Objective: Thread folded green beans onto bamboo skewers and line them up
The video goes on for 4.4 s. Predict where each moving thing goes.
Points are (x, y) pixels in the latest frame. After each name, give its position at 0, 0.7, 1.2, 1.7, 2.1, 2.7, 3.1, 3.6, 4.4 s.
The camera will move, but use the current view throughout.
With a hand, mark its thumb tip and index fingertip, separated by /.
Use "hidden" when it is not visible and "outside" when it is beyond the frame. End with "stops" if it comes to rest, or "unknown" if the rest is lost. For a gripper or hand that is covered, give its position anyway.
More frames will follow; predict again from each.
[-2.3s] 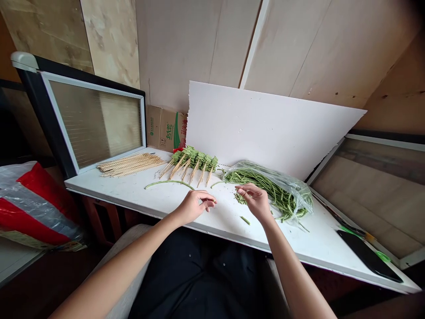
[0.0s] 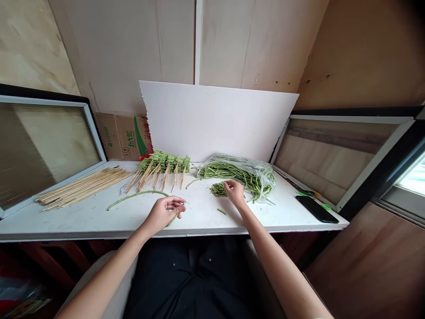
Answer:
left hand: (188, 206)/(186, 203) (190, 209)/(187, 205) (189, 208)/(186, 205) (190, 209)/(187, 206) (190, 208)/(187, 205) (193, 211)/(189, 202) (193, 212)/(190, 201) (193, 210)/(190, 209) (191, 210)/(192, 216)
right hand: (224, 182)/(223, 183) (239, 195)/(240, 195) (239, 182)/(238, 184) (244, 192)/(239, 188) (230, 187)/(227, 183) (216, 189)/(213, 186) (189, 212)/(186, 212) (191, 205)/(189, 205) (192, 205)/(191, 209)

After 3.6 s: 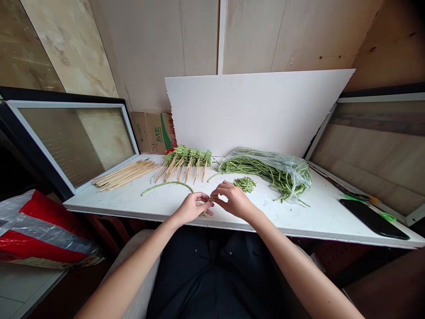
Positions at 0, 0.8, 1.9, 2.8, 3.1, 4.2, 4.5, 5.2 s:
short green bean piece: hidden hidden hidden hidden hidden (214, 197) (228, 199) (228, 199)
left hand: (215, 203)/(212, 202) (213, 203)/(214, 209) (215, 207)/(211, 193) (214, 205)/(211, 208) (214, 206)/(211, 209) (206, 199)/(209, 203) (211, 199)/(209, 199) (208, 197)/(208, 197)
right hand: (213, 198)/(211, 198) (214, 198)/(213, 202) (210, 205)/(208, 206) (212, 201)/(211, 204) (209, 204)/(212, 206) (213, 195)/(213, 199) (222, 187)/(223, 187) (214, 201)/(214, 192)

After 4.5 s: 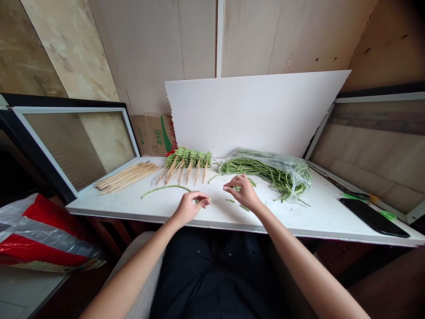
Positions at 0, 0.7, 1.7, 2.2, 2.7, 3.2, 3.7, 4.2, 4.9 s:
short green bean piece: hidden hidden hidden (214, 202) (229, 196) stops
left hand: (211, 200)/(210, 200) (208, 198)/(208, 198) (207, 199)/(209, 198) (207, 201)/(210, 205) (212, 206)/(212, 206) (212, 207)/(212, 206) (210, 205)/(213, 197) (210, 203)/(210, 202) (208, 209)/(212, 213)
right hand: (222, 188)/(223, 188) (215, 202)/(215, 193) (211, 200)/(213, 199) (214, 198)/(210, 204) (223, 195)/(225, 197) (225, 188)/(228, 195) (210, 205)/(209, 203) (210, 204)/(211, 201) (213, 202)/(213, 204)

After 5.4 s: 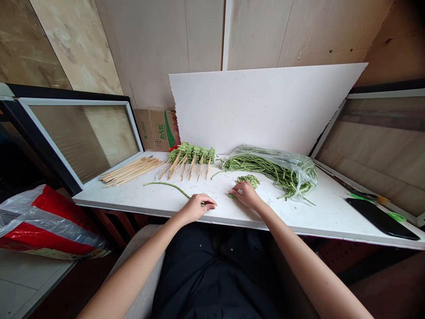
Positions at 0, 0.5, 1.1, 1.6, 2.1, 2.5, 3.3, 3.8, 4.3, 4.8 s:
long green bean: (176, 186) (176, 186) (177, 188) (179, 191) stops
short green bean piece: hidden hidden hidden hidden hidden hidden (221, 201) (231, 195) hidden hidden
left hand: (215, 206)/(217, 205) (213, 203)/(217, 197) (212, 200)/(214, 196) (213, 201)/(216, 201) (212, 204)/(216, 207) (211, 208)/(215, 213) (217, 205)/(219, 210) (218, 204)/(218, 204) (213, 201)/(219, 196) (214, 200)/(215, 195)
right hand: (230, 188)/(231, 193) (230, 183)/(227, 190) (217, 196)/(216, 196) (216, 198)/(215, 200) (218, 200)/(214, 202) (218, 204)/(214, 206) (218, 201)/(219, 202) (230, 189)/(233, 193) (225, 189)/(225, 192) (217, 196)/(216, 196)

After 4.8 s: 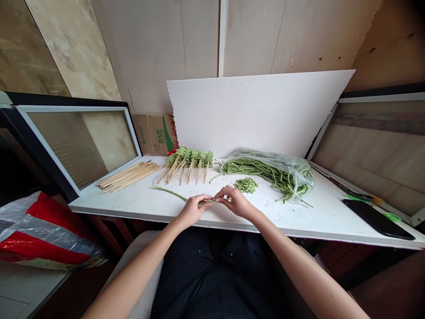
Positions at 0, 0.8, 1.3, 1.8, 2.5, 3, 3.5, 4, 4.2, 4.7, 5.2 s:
short green bean piece: hidden (217, 205) (227, 198) (232, 197) hidden hidden hidden hidden hidden hidden hidden
left hand: (212, 204)/(213, 199) (209, 208)/(215, 211) (213, 208)/(216, 209) (214, 210)/(216, 208) (213, 209)/(216, 200) (215, 208)/(216, 200) (213, 206)/(213, 205) (213, 208)/(214, 211) (212, 210)/(215, 214) (211, 215)/(216, 219) (211, 213)/(215, 217)
right hand: (215, 200)/(214, 200) (217, 204)/(212, 207) (219, 199)/(220, 200) (229, 192)/(232, 196) (214, 213)/(213, 206) (212, 208)/(213, 206) (216, 205)/(215, 202) (212, 207)/(213, 206) (215, 206)/(213, 208) (221, 209)/(213, 212) (216, 205)/(215, 210)

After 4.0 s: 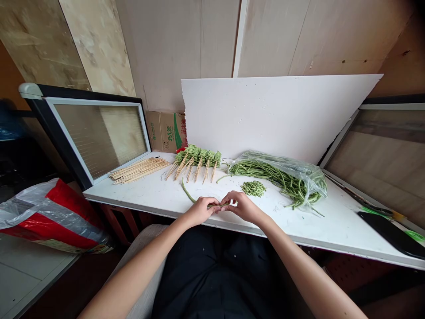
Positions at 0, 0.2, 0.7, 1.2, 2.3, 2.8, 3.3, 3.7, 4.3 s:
short green bean piece: hidden hidden hidden (224, 206) (242, 196) (242, 197) hidden hidden hidden
left hand: (221, 208)/(221, 211) (220, 210)/(222, 214) (218, 215)/(222, 219) (218, 212)/(222, 217) (217, 201)/(223, 202) (217, 202)/(221, 200) (214, 203)/(219, 196) (214, 203)/(214, 204) (218, 208)/(214, 214)
right hand: (220, 207)/(221, 206) (223, 207)/(221, 208) (228, 210)/(220, 212) (224, 205)/(222, 210) (241, 188)/(241, 198) (244, 187)/(241, 197) (219, 209)/(218, 200) (219, 204)/(217, 202) (219, 206)/(216, 208)

